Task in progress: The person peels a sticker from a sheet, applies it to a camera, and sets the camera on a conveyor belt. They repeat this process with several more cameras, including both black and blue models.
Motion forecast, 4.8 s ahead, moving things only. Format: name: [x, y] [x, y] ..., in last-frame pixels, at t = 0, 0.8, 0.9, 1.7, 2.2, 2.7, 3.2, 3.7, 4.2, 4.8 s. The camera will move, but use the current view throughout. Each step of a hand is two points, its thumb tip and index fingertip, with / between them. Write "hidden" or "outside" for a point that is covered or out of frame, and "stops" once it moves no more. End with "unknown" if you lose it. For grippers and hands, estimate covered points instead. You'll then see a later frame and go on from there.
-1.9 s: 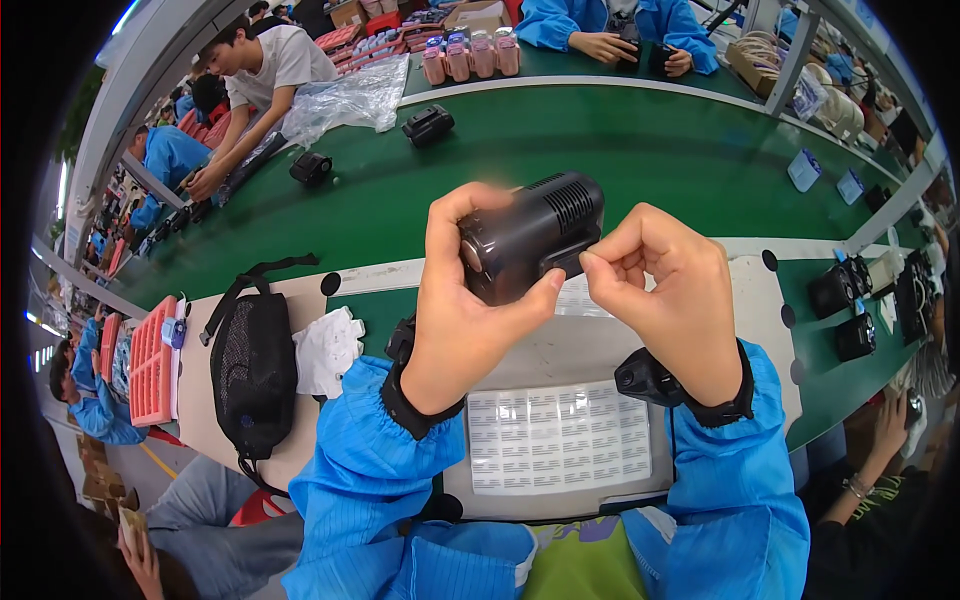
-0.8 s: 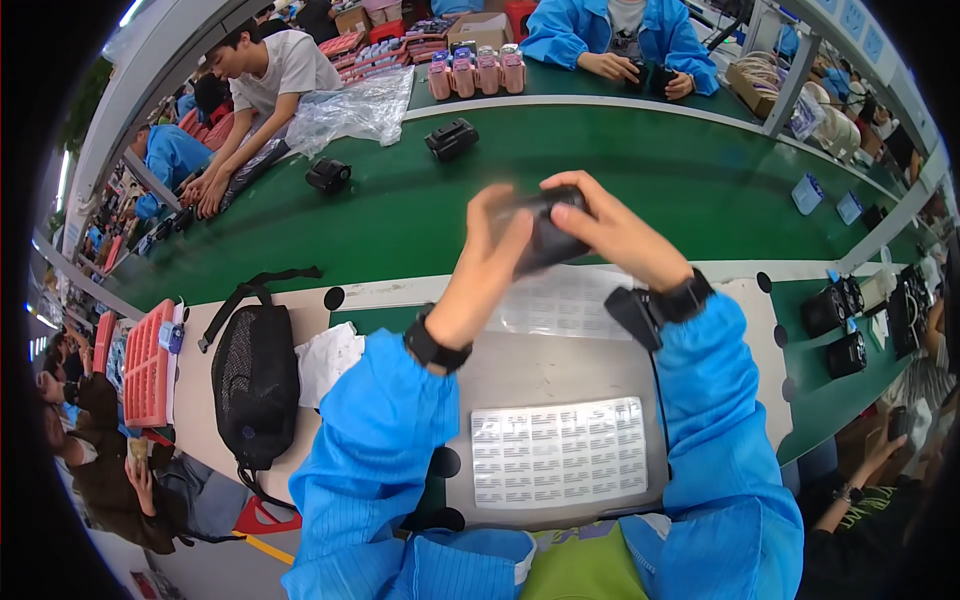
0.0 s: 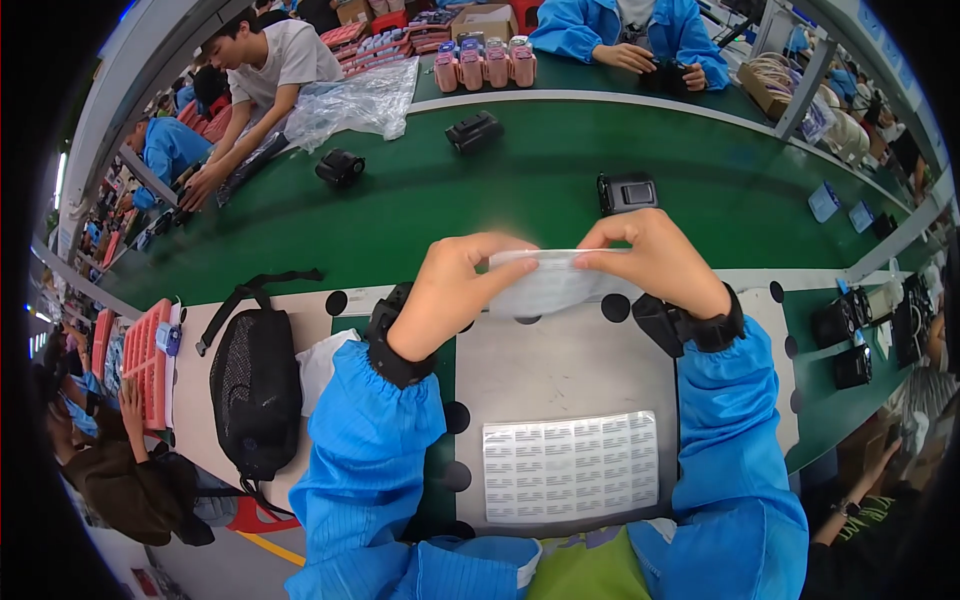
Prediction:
black camera: [474, 133] [474, 133] [474, 133] [521, 126] [633, 274] [602, 272] [610, 287] [605, 277] [617, 269] [622, 275]
partly used sticker sheet: [555, 280] [594, 292] [577, 303] [615, 339] stops
left hand: [529, 263]/[525, 252] [518, 250]/[533, 246] [512, 263]/[525, 260] [501, 116]/[505, 129] [547, 237]/[565, 210] [520, 240]/[521, 188] [602, 326]/[542, 209] [606, 325]/[547, 209] [611, 319]/[552, 211] [625, 335]/[559, 209]
right hand: [588, 272]/[584, 253] [584, 250]/[583, 240] [609, 252]/[607, 242] [721, 210]/[727, 195] [608, 257]/[714, 127] [727, 226]/[732, 144] [645, 317]/[666, 310] [640, 321]/[656, 311] [645, 318]/[659, 309] [653, 319]/[670, 312]

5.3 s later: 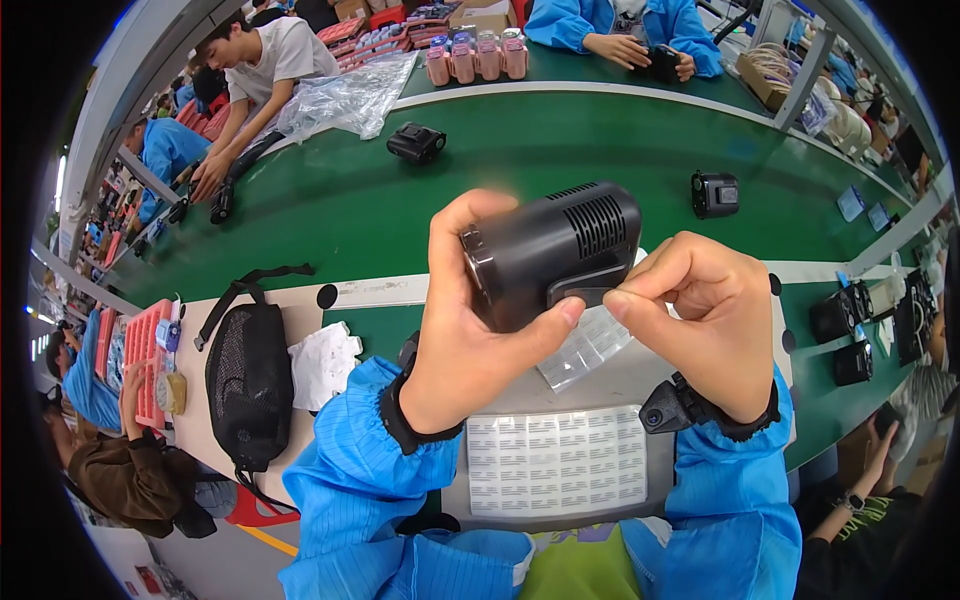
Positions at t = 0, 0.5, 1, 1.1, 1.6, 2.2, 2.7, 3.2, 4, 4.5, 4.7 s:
black camera: [550, 255] [540, 252] [534, 235] [548, 248] [543, 217] [659, 184] stops
black camera: [415, 142] [415, 142] [415, 142] [415, 142] [415, 142] [415, 142] [415, 142] [415, 142] [497, 133] [500, 115] [544, 190]
partly used sticker sheet: [597, 333] [597, 333] [597, 333] [597, 333] [597, 333] [589, 276] [584, 296] [599, 278] [575, 363] stops
left hand: [579, 315]/[508, 199] [574, 312]/[498, 205] [534, 250]/[491, 190] [508, 251]/[492, 193] [534, 223]/[506, 175] [534, 273]/[528, 265] [525, 270]/[534, 259] [523, 265]/[542, 263] [525, 162]/[480, 108] [482, 97]/[512, 112] [466, 178]/[560, 190]
right hand: [616, 306]/[630, 301] [605, 289]/[621, 288] [640, 200]/[691, 123] [565, 254]/[612, 144] [575, 215]/[565, 156] [567, 257]/[556, 221] [567, 253]/[569, 235] [557, 247]/[553, 230] [762, 218]/[763, 200] [712, 160]/[706, 152] [636, 192]/[653, 134]

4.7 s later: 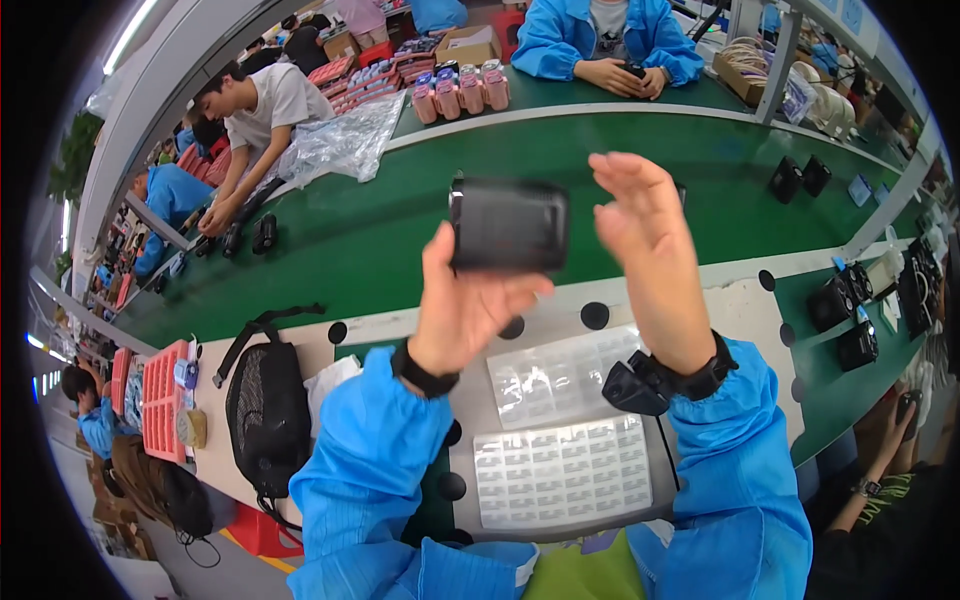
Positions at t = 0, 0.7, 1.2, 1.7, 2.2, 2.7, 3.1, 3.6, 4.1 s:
black camera: [509, 226] [468, 346] [417, 361] [390, 368] [395, 359] [410, 393] [441, 357] [595, 207] [623, 229]
partly used sticker sheet: [570, 376] [570, 376] [570, 376] [570, 376] [570, 376] [570, 376] [570, 376] [573, 377] [496, 312]
left hand: [440, 222]/[530, 223] [467, 318]/[465, 253] [522, 367]/[466, 261] [521, 365]/[461, 269] [519, 350]/[451, 264] [479, 339]/[461, 264] [495, 316]/[471, 255] [516, 376]/[512, 344] [450, 356]/[458, 337]
right hand: [590, 219]/[607, 157] [631, 329]/[621, 299] [571, 345]/[578, 337] [566, 351]/[577, 344] [564, 330]/[578, 333] [528, 346]/[524, 231] [529, 335]/[516, 254] [608, 189]/[622, 162] [541, 356]/[520, 328]

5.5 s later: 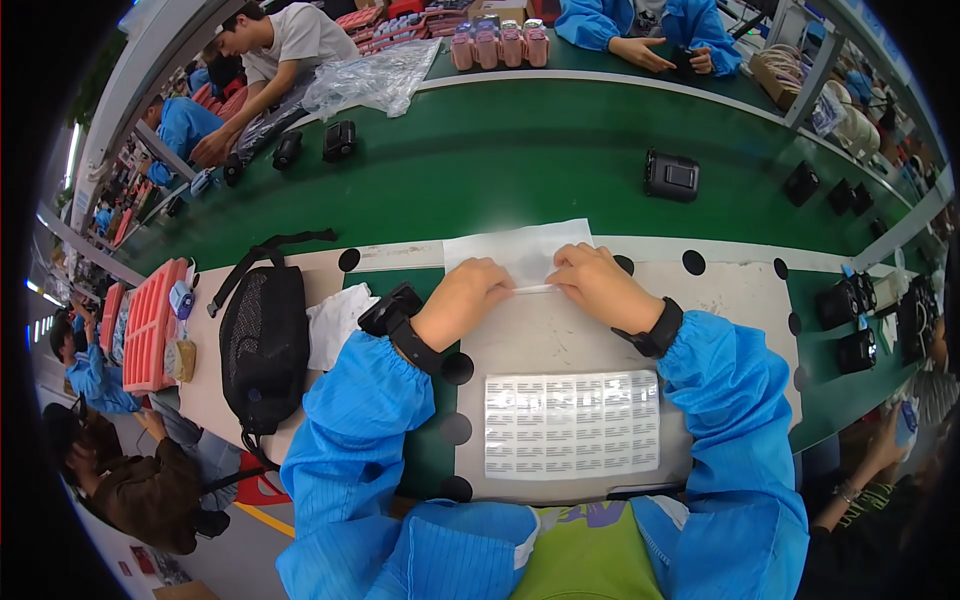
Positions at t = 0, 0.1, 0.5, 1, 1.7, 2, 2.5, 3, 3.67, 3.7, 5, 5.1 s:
black camera: [339, 141] [339, 141] [339, 141] [339, 141] [339, 141] [339, 141] [339, 141] [339, 141] [339, 141] [339, 141] [439, 121] [485, 126]
partly used sticker sheet: [519, 256] [520, 256] [515, 259] [509, 293] [517, 280] [516, 296] [521, 273] [517, 275] [528, 278] [533, 277] [547, 321] [547, 321]
left hand: [503, 293]/[509, 282] [501, 287]/[506, 276] [518, 291]/[527, 275] [516, 290]/[507, 262] [521, 253]/[516, 244] [512, 261]/[500, 265] [522, 248]/[516, 236] [515, 241]/[508, 237] [527, 244]/[522, 242] [533, 248]/[529, 245] [420, 103]/[429, 110] [455, 112]/[487, 118]
right hand: [564, 291]/[551, 283] [561, 286]/[548, 276] [561, 289]/[549, 278] [553, 280]/[542, 258] [568, 244]/[560, 236] [586, 258]/[577, 252] [570, 232]/[563, 229] [574, 226]/[569, 228] [575, 234]/[558, 168] [568, 240]/[550, 167] [600, 209]/[606, 126] [599, 192]/[621, 115]

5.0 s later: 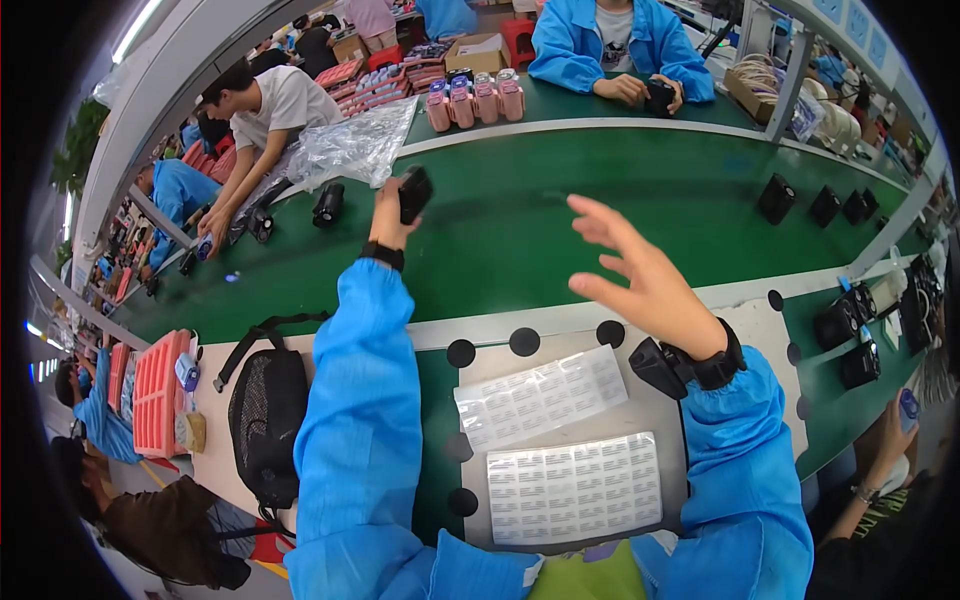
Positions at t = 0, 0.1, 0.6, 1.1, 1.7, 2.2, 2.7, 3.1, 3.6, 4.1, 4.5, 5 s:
black camera: [413, 195] [455, 208] [516, 319] [507, 334] [497, 334] [493, 330] [490, 325] [507, 332] [610, 217] [622, 236] stops
partly used sticker sheet: [540, 396] [540, 396] [540, 396] [540, 396] [540, 396] [540, 396] [540, 396] [540, 396] [534, 399] [514, 376] [511, 367] [512, 364]
left hand: [392, 178]/[402, 182] [424, 193]/[458, 193] [481, 301]/[483, 255] [494, 333]/[483, 271] [522, 358]/[475, 271] [521, 353]/[473, 269] [491, 316]/[470, 268] [494, 307]/[489, 275] [521, 392]/[507, 364] [510, 367]/[500, 354] [502, 341]/[492, 334] unknown
right hand: [577, 295]/[576, 202] [575, 275]/[590, 186] [607, 255]/[615, 190] [576, 351]/[586, 343] [565, 351]/[575, 347] [557, 341]/[572, 343] [571, 270]/[594, 212] [558, 294]/[533, 261] [620, 216]/[637, 191] [563, 352]/[556, 331] [549, 327]/[547, 312] [558, 313]/[554, 289]

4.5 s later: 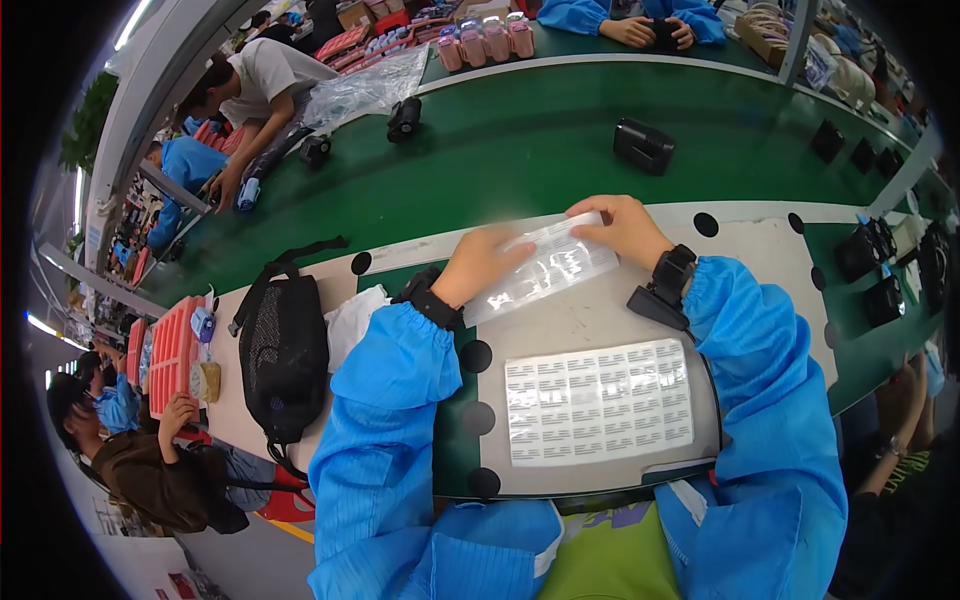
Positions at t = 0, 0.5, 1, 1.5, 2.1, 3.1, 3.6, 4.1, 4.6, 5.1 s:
black camera: [643, 145] [643, 145] [650, 133] [672, 103] stops
black camera: [403, 120] [403, 120] [403, 120] [403, 120] [403, 120] [403, 120] [403, 120] [403, 120] [403, 120] [488, 91]
partly used sticker sheet: [540, 270] [542, 266] [539, 264] [542, 262] [550, 274] [545, 271] [554, 275] [554, 278] [572, 279] [572, 279]
right hand: [578, 233]/[575, 220] [587, 219]/[582, 196] [659, 127]/[662, 125] [683, 118]/[692, 108] [589, 242]/[588, 221] [582, 238]/[581, 231] [587, 234]/[575, 193] [588, 230]/[570, 192] [622, 182]/[632, 150] [640, 169]/[652, 144]

